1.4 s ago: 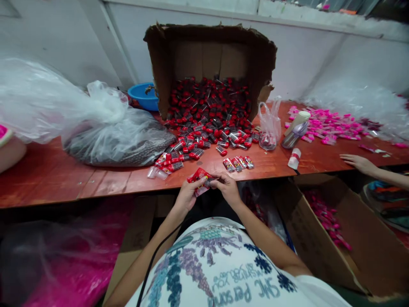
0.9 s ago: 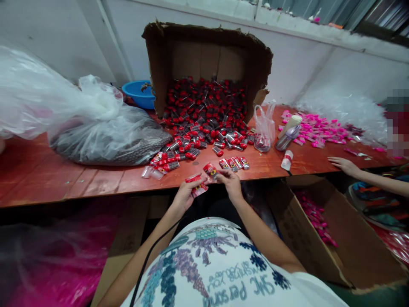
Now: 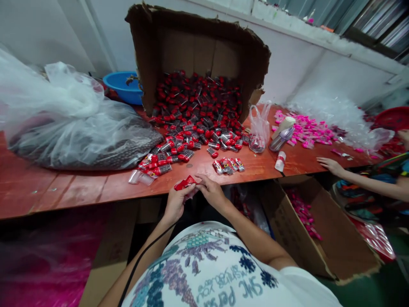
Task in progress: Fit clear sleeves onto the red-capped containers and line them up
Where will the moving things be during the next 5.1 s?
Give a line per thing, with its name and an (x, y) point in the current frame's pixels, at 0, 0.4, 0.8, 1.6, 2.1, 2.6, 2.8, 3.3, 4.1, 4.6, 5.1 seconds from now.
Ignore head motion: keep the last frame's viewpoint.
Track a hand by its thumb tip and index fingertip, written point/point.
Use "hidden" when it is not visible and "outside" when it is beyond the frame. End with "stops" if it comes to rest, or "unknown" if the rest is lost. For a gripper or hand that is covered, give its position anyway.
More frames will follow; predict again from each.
stack of red-printed clear sleeves: (185, 185) (182, 181) (174, 183) (173, 186) (178, 188) (180, 186) (178, 185) (178, 181) (185, 173) (184, 170) (188, 175)
red-capped container: (212, 152) (212, 152) (195, 163) (190, 178) (196, 183) (195, 181) (196, 182) (194, 181) (198, 175) stops
left hand: (196, 186)/(192, 181) (189, 178)/(187, 176) (173, 173)/(173, 173) (172, 174)/(170, 173) (177, 177)/(176, 176) (185, 179)/(182, 177) (187, 180)/(183, 177) (193, 183)/(185, 178) (199, 177)/(194, 173) stops
right hand: (198, 186)/(195, 177) (199, 172)/(194, 170) (194, 163)/(192, 161) (188, 182)/(187, 175) (196, 190)/(193, 182) (198, 189)/(195, 179) (198, 190)/(195, 179) (199, 190)/(196, 176) (200, 181)/(199, 173) stops

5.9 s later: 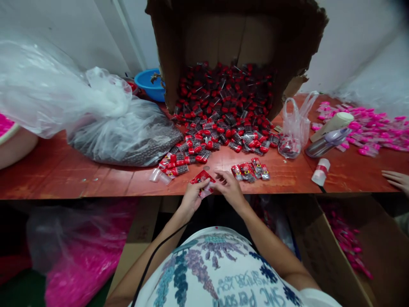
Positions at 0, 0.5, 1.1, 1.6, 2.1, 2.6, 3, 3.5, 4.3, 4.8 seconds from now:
stack of red-printed clear sleeves: (203, 182) (184, 182) (184, 185) (190, 180) (188, 179) (189, 179) (188, 178) (192, 177) (201, 186) (201, 186)
red-capped container: hidden hidden (204, 168) (206, 177) (205, 180) (206, 180) (206, 181) (209, 181) (211, 181) (229, 172)
left hand: (209, 181)/(207, 179) (192, 177)/(189, 176) (185, 173)/(183, 173) (195, 174)/(192, 174) (200, 179)/(193, 174) (203, 179)/(197, 175) (201, 179)/(195, 173) (206, 181)/(200, 174) (214, 186)/(211, 178) (207, 183)/(205, 177)
right hand: (218, 181)/(217, 171) (197, 174)/(188, 168) (204, 171)/(200, 165) (205, 180)/(203, 174) (204, 185)/(204, 179) (207, 183)/(206, 176) (207, 187)/(206, 176) (208, 187)/(211, 174) (213, 191)/(211, 178) (220, 185)/(219, 178)

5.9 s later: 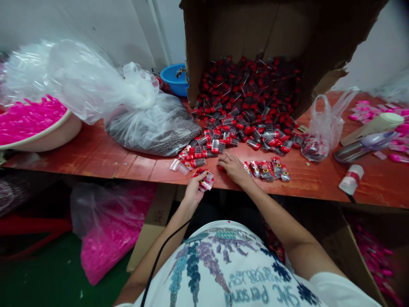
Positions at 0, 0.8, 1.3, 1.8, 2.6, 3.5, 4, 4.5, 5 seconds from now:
stack of red-printed clear sleeves: (204, 180) (210, 176) (212, 177) (210, 173) (213, 171) (214, 175) (218, 180) (219, 182) (216, 181)
red-capped container: (222, 164) (227, 174) (228, 175) (226, 177) (228, 177) (224, 173) (225, 175) (226, 174) (236, 170)
left hand: (207, 173)/(205, 171) (216, 170)/(213, 168) (221, 172)/(216, 170) (223, 174)/(216, 169) (226, 177)/(220, 168) (226, 175)/(222, 168) (229, 181)/(227, 175) (229, 181)/(228, 175) (221, 177)/(221, 173)
right hand: (222, 167)/(217, 165) (227, 176)/(224, 173) (226, 178)/(227, 172) (226, 181)/(225, 171) (229, 178)/(228, 175) (227, 182)/(227, 168) (227, 183)/(227, 174) (232, 181)/(231, 173) unknown

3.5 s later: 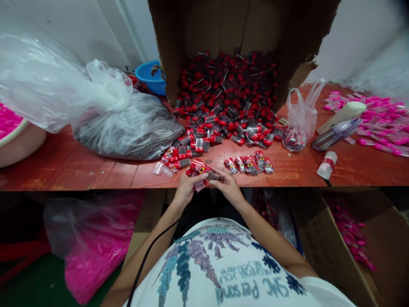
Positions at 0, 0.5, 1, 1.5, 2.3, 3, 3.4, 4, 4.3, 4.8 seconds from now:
stack of red-printed clear sleeves: (197, 176) (202, 181) (202, 183) (200, 182) (176, 183) (179, 180) (182, 177) (182, 172) (184, 171) (188, 172)
red-capped container: (208, 172) (210, 175) (211, 173) (221, 168) (235, 161) stops
red-capped container: hidden hidden hidden (193, 155) (193, 155) (196, 174) (201, 175) stops
left hand: (208, 175)/(204, 168) (212, 181)/(211, 175) (212, 181)/(211, 175) (205, 178)/(205, 173) (179, 176)/(177, 174) (182, 170)/(179, 170) (186, 168)/(183, 168) (194, 171)/(188, 169) (199, 174)/(194, 169) (203, 175)/(196, 164)

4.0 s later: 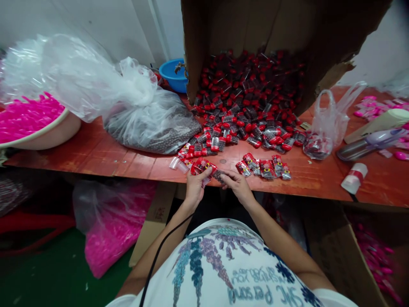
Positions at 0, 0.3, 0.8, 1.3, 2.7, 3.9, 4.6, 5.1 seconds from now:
stack of red-printed clear sleeves: (200, 169) (202, 168) (206, 169) (208, 172) hidden (218, 175) (195, 171) (193, 173)
bunch of sleeved red-capped containers: (265, 168) (265, 168) (265, 168) (265, 168) (281, 174) hidden hidden hidden
left hand: (211, 169)/(206, 166) (217, 172)/(211, 166) (220, 173)/(214, 162) (222, 172)/(218, 168) (273, 189)/(276, 163) (224, 172)/(226, 166) (202, 169)/(199, 168) (199, 167)/(198, 165)
right hand: (222, 177)/(218, 171) (225, 176)/(220, 171) (227, 175)/(223, 171) (227, 179)/(225, 167) (282, 185)/(287, 169) (224, 180)/(226, 176) (217, 157)/(211, 152) (218, 163)/(214, 157)

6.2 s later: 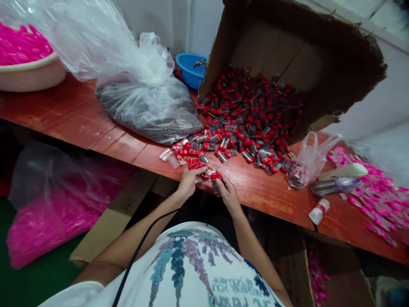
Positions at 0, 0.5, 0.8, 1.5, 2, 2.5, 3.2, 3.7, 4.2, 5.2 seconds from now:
stack of red-printed clear sleeves: (199, 170) (200, 169) (201, 167) (202, 169) (202, 167) (203, 165) (205, 165) (209, 169) (207, 167) (207, 177)
red-capped container: (217, 182) (217, 180) (217, 179) (219, 178) (219, 178) (217, 177) (220, 176) (221, 177) (220, 176) (253, 183)
left hand: (208, 168)/(204, 167) (212, 171)/(208, 167) (213, 172)/(209, 169) (216, 174)/(211, 161) (217, 175)/(212, 169) (218, 174)/(213, 166) (220, 175)/(216, 168) (222, 177)/(218, 171) (222, 175)/(217, 169) (215, 177)/(212, 171)
right hand: (218, 180)/(216, 170) (217, 181)/(219, 173) (215, 182)/(217, 177) (217, 182)/(217, 175) (216, 183)/(218, 176) (216, 185)/(219, 173) (219, 187)/(223, 172) (220, 192)/(223, 173) (219, 190)/(223, 175) (247, 185)/(251, 179)

